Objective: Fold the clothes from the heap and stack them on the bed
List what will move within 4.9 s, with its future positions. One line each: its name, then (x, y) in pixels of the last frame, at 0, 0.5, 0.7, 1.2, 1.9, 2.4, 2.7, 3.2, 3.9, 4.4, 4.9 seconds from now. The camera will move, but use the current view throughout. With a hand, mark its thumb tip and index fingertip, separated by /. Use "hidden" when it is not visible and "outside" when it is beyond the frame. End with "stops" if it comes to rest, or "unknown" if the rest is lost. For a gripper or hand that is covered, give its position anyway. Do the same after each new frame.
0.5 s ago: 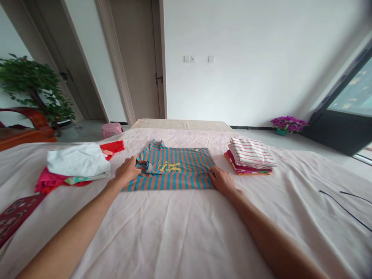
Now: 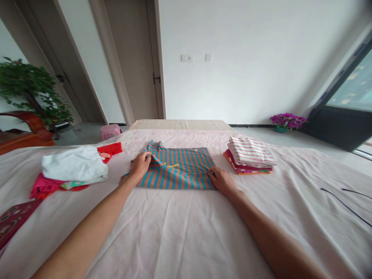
left hand: (150, 160)/(151, 155) (143, 174)/(140, 166) (134, 176)/(131, 170) (122, 186)/(124, 183) (163, 177)/(162, 165) (148, 180)/(145, 170) (145, 181)/(140, 172) (134, 189)/(128, 179) (133, 190)/(127, 180) (133, 190)/(126, 180) (147, 167)/(150, 163)
right hand: (210, 173)/(210, 174) (213, 171)/(215, 173) (212, 171)/(214, 170) (214, 171)/(215, 166) (215, 171)/(215, 168) (219, 171)/(216, 165) (210, 179)/(207, 169) (210, 177)/(208, 168) (210, 175)/(208, 168) (210, 176)/(208, 168) (189, 172)/(186, 172)

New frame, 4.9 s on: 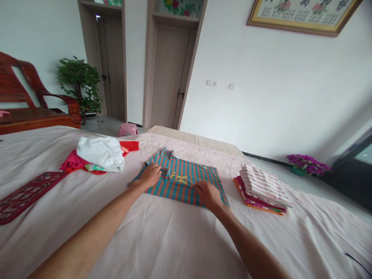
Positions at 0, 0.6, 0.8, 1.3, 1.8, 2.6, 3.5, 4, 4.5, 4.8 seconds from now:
left hand: (159, 171)/(162, 167) (158, 171)/(157, 164) (156, 171)/(154, 164) (162, 172)/(163, 164) (167, 177)/(167, 168) (161, 164)/(157, 159) (157, 165)/(153, 162) (151, 171)/(146, 167) (146, 171)/(145, 169) (144, 177)/(144, 169)
right hand: (198, 187)/(195, 186) (173, 175)/(173, 177) (175, 174)/(174, 174) (169, 177)/(169, 169) (174, 158)/(176, 158) (182, 179)/(173, 175) (218, 191)/(214, 191) (229, 203)/(219, 191) (234, 210)/(224, 198) (229, 201)/(223, 197)

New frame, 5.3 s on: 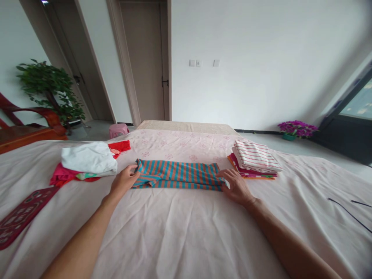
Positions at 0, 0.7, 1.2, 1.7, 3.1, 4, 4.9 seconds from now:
left hand: (142, 171)/(139, 166) (147, 171)/(148, 165) (139, 168)/(137, 162) (138, 179)/(142, 171) (139, 176)/(137, 176) (159, 164)/(157, 158) (158, 176)/(157, 166)
right hand: (226, 184)/(217, 179) (223, 184)/(215, 181) (222, 183)/(215, 180) (222, 180)/(217, 178) (228, 183)/(221, 183) (217, 158)/(219, 161) (211, 176)/(210, 169)

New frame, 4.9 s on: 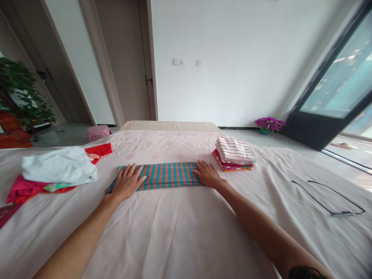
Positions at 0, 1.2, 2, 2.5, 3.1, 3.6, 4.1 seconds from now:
teal and orange striped shirt: (163, 175) (162, 175) (162, 175) (163, 176) (163, 176) (164, 176) (152, 176)
left hand: (143, 178)/(142, 167) (141, 182)/(143, 183) (142, 185)/(143, 187) (155, 174)/(156, 167) (136, 184)/(134, 171) (134, 185)/(133, 173) (134, 183)/(132, 173)
right hand: (196, 172)/(195, 165) (198, 178)/(197, 181) (207, 184)/(198, 183) (174, 171)/(175, 160) (198, 168)/(201, 164) (199, 173)/(203, 171) (168, 162)/(170, 155)

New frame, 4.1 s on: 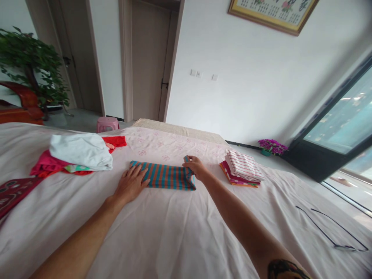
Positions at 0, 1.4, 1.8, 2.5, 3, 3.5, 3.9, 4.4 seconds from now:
teal and orange striped shirt: (166, 176) (164, 176) (183, 178) (183, 176) (177, 175) (176, 173) (178, 173) (174, 181)
left hand: (148, 179)/(147, 169) (138, 175)/(141, 170) (167, 178)/(174, 175) (192, 173)/(197, 175) (173, 167)/(171, 172) (163, 174)/(162, 168) (170, 177)/(169, 169) (161, 175)/(159, 166)

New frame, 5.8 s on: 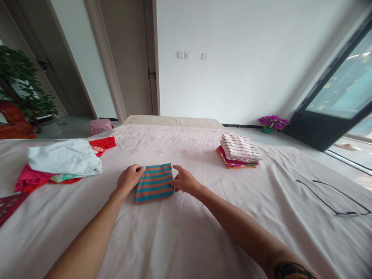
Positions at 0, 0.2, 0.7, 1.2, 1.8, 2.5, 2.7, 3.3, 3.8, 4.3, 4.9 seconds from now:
teal and orange striped shirt: (155, 182) (154, 183) (155, 183) (154, 183) (155, 182) (216, 135) (247, 131) (246, 141) (244, 142) (244, 142) (242, 145)
left hand: (145, 167)/(143, 172) (145, 168)/(143, 173) (144, 168)/(142, 173) (143, 165)/(144, 169) (144, 162)/(144, 162) (150, 170)/(150, 167) stops
right hand: (171, 184)/(172, 167) (171, 184)/(169, 174) (166, 171)/(169, 165) (165, 173)/(170, 175) (162, 173)/(161, 171) (229, 135)/(228, 131) (256, 136)/(256, 132) (252, 145)/(251, 140) (256, 148)/(248, 148) (263, 149)/(256, 149) (228, 142)/(226, 138)

